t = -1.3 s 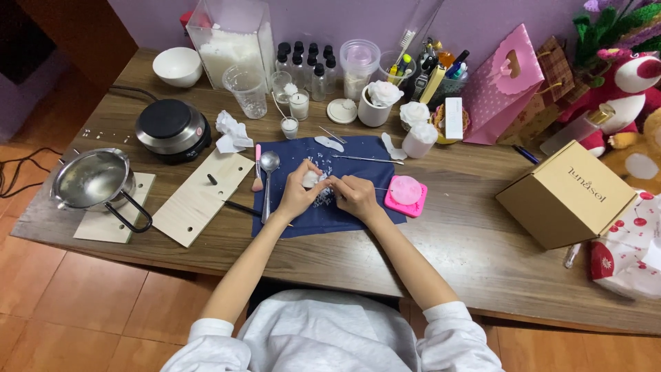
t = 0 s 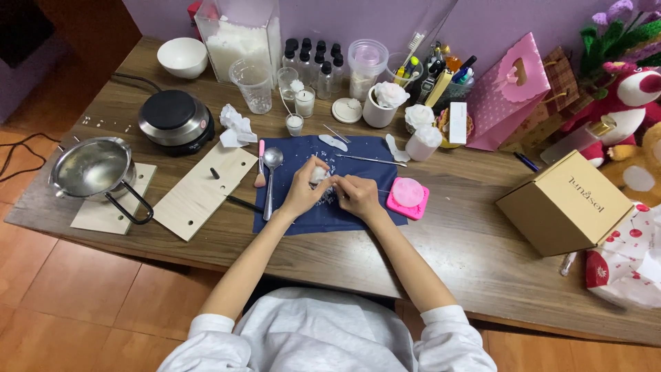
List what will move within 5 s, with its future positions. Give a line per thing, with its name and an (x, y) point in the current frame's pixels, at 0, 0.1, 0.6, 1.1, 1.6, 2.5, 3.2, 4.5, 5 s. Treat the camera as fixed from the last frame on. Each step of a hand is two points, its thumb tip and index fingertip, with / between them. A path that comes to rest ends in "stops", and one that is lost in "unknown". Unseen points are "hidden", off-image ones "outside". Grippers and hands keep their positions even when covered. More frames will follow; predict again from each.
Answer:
small white wax candle: (318, 176) (317, 176) (316, 180) (314, 170) (316, 174) (318, 175) (317, 176) (317, 173) (304, 164)
left hand: (337, 177)/(327, 170) (335, 178)/(327, 172) (335, 174)/(329, 179) (337, 179)/(321, 164) (332, 176)/(324, 168) (332, 177)/(323, 169) (333, 173)/(326, 172) (310, 157)/(324, 168) (313, 157)/(313, 155)
right hand: (335, 180)/(336, 183) (336, 181)/(335, 184) (341, 178)/(335, 180) (336, 181)/(336, 184) (336, 180)/(334, 180) (336, 180)/(336, 182) (337, 178)/(337, 179) (338, 173)/(334, 164) (343, 176)/(328, 164)

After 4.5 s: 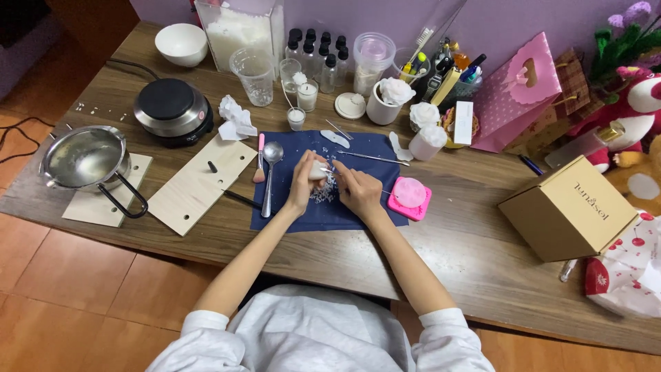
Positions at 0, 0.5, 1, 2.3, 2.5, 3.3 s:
small white wax candle: (317, 170) (305, 160) (314, 166) (317, 172) (317, 172) (349, 166)
left hand: (311, 154)/(325, 165) (314, 153)/(314, 151) (321, 170)/(324, 157) (326, 179)/(325, 151) (324, 181)/(325, 151) (325, 169)/(331, 156)
right hand: (339, 171)/(335, 162) (344, 174)/(329, 161) (338, 174)/(330, 168) (342, 178)/(324, 171) (340, 179)/(323, 171) (343, 172)/(358, 163)

